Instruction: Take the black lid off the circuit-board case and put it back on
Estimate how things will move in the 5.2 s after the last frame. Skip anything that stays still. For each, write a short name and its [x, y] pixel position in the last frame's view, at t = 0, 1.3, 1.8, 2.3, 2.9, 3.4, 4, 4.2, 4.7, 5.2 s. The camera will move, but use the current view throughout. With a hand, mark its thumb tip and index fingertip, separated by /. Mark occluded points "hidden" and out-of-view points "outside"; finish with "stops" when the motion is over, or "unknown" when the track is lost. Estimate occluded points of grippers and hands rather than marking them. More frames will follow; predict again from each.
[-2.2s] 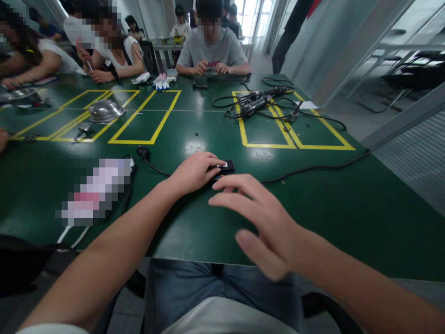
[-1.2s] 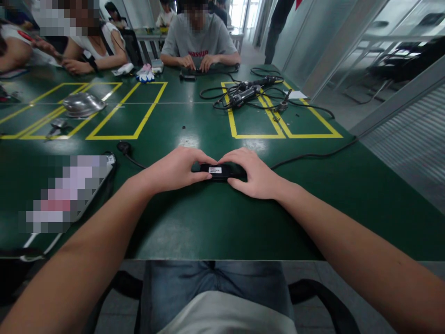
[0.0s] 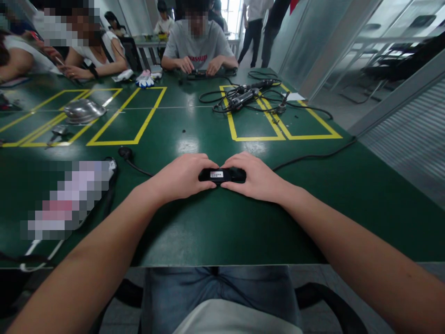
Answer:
black lid with white label: [220, 174] [208, 161] [208, 161] [208, 162] [211, 161] [219, 176] stops
left hand: [213, 185]/[218, 173] [204, 185]/[201, 180] [199, 178]/[197, 179] [202, 173]/[203, 171] [208, 169]/[215, 156] [213, 184]/[221, 173] stops
right hand: [222, 186]/[219, 175] [227, 181]/[232, 178] [234, 179]/[234, 180] [235, 180]/[236, 182] [238, 182]/[236, 177] [232, 190]/[227, 176] [228, 188]/[223, 178] [227, 187]/[222, 179] stops

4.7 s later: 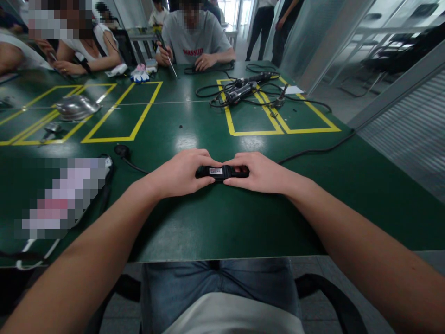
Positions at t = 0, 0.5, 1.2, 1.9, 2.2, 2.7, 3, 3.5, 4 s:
left hand: [213, 180]/[222, 171] [213, 180]/[223, 169] [213, 182]/[224, 168] [213, 183]/[219, 168] [212, 181]/[213, 171] stops

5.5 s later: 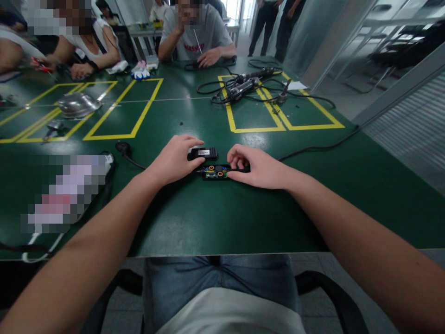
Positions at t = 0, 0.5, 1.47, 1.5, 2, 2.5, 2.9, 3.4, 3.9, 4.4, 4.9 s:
black lid with white label: [205, 153] [207, 154] [207, 154] [207, 154] [207, 154] [206, 154] [206, 153] [218, 167] stops
left hand: [203, 158]/[203, 148] [204, 175]/[201, 175] [199, 173]/[198, 175] [199, 173]/[198, 175] [198, 174]/[197, 176] [203, 159]/[207, 156] [203, 158]/[205, 145] [214, 174]/[220, 163] [214, 177]/[221, 167] stops
right hand: [227, 176]/[230, 166] [226, 173]/[230, 173] [233, 172]/[234, 174] [233, 172]/[234, 174] [232, 173]/[233, 174] [233, 173]/[234, 174] [234, 173]/[233, 173] [238, 179]/[227, 160] [225, 178]/[226, 170] stops

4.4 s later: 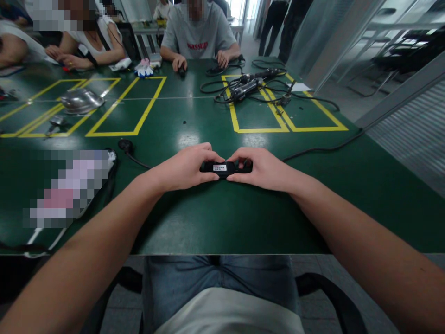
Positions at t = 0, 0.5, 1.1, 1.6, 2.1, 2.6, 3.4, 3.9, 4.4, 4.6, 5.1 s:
black lid with white label: [222, 168] [223, 168] [222, 168] [223, 168] [223, 168] [222, 168] [210, 154] stops
left hand: [217, 177]/[224, 166] [217, 177]/[223, 167] [218, 177]/[223, 167] [218, 177]/[223, 168] [219, 178]/[222, 167] [219, 178]/[222, 167] [208, 158]/[206, 156] [209, 173]/[204, 173] [201, 170]/[201, 170] [201, 171]/[201, 172] [203, 173]/[200, 174]
right hand: [227, 180]/[226, 169] [228, 179]/[227, 169] [228, 179]/[228, 170] [228, 180]/[228, 169] [227, 179]/[230, 169] [226, 179]/[227, 169] [230, 173]/[236, 171] [231, 172]/[234, 172] [237, 169]/[235, 169] [236, 171]/[236, 171] [236, 172]/[238, 174]

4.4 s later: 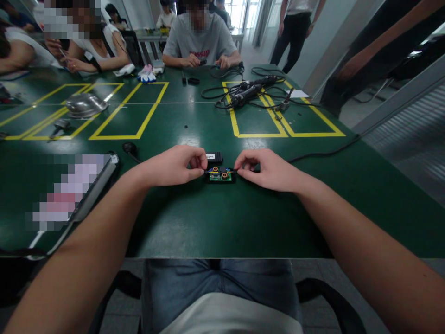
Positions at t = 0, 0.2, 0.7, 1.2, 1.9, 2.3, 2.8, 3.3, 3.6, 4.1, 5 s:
black lid with white label: [212, 158] [212, 158] [212, 158] [213, 158] [212, 155] [221, 173] [222, 172] [222, 172] [222, 172] [209, 157] [211, 157]
left hand: [202, 174]/[202, 173] [201, 175]/[202, 175] [203, 177]/[201, 177] [206, 164]/[207, 166] [209, 163]/[212, 151] [216, 179]/[222, 169] [218, 182]/[223, 170] [216, 181]/[221, 170] [216, 180]/[221, 170] [205, 163]/[204, 159] [202, 174]/[203, 174]
right hand: [237, 173]/[235, 173] [236, 175]/[236, 175] [236, 176]/[238, 178] [235, 174]/[236, 176] [232, 172]/[233, 176] [242, 170]/[229, 167] [227, 182]/[228, 174] [227, 182]/[227, 172] [227, 182]/[226, 172] [232, 177]/[234, 175] [237, 174]/[234, 175]

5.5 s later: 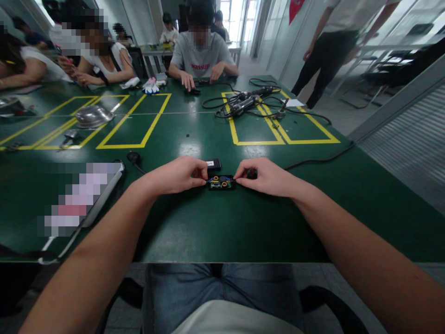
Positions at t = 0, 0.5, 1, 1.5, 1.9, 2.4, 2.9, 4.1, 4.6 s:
black lid with white label: [211, 164] [209, 165] [222, 177] [223, 179] [223, 180] [223, 179] [213, 164] stops
left hand: [204, 183]/[203, 185] [208, 169]/[213, 162] [219, 184]/[226, 173] [220, 187]/[226, 176] [220, 187]/[225, 176] [220, 188]/[226, 177] [210, 170]/[209, 167] [210, 166]/[212, 163] [210, 176]/[209, 177]
right hand: [236, 180]/[236, 184] [236, 182]/[235, 183] [246, 187]/[232, 171] [230, 189]/[229, 180] [230, 188]/[229, 179] [230, 189]/[228, 179] [230, 185]/[234, 177] [231, 182]/[233, 183] [232, 183]/[234, 183]

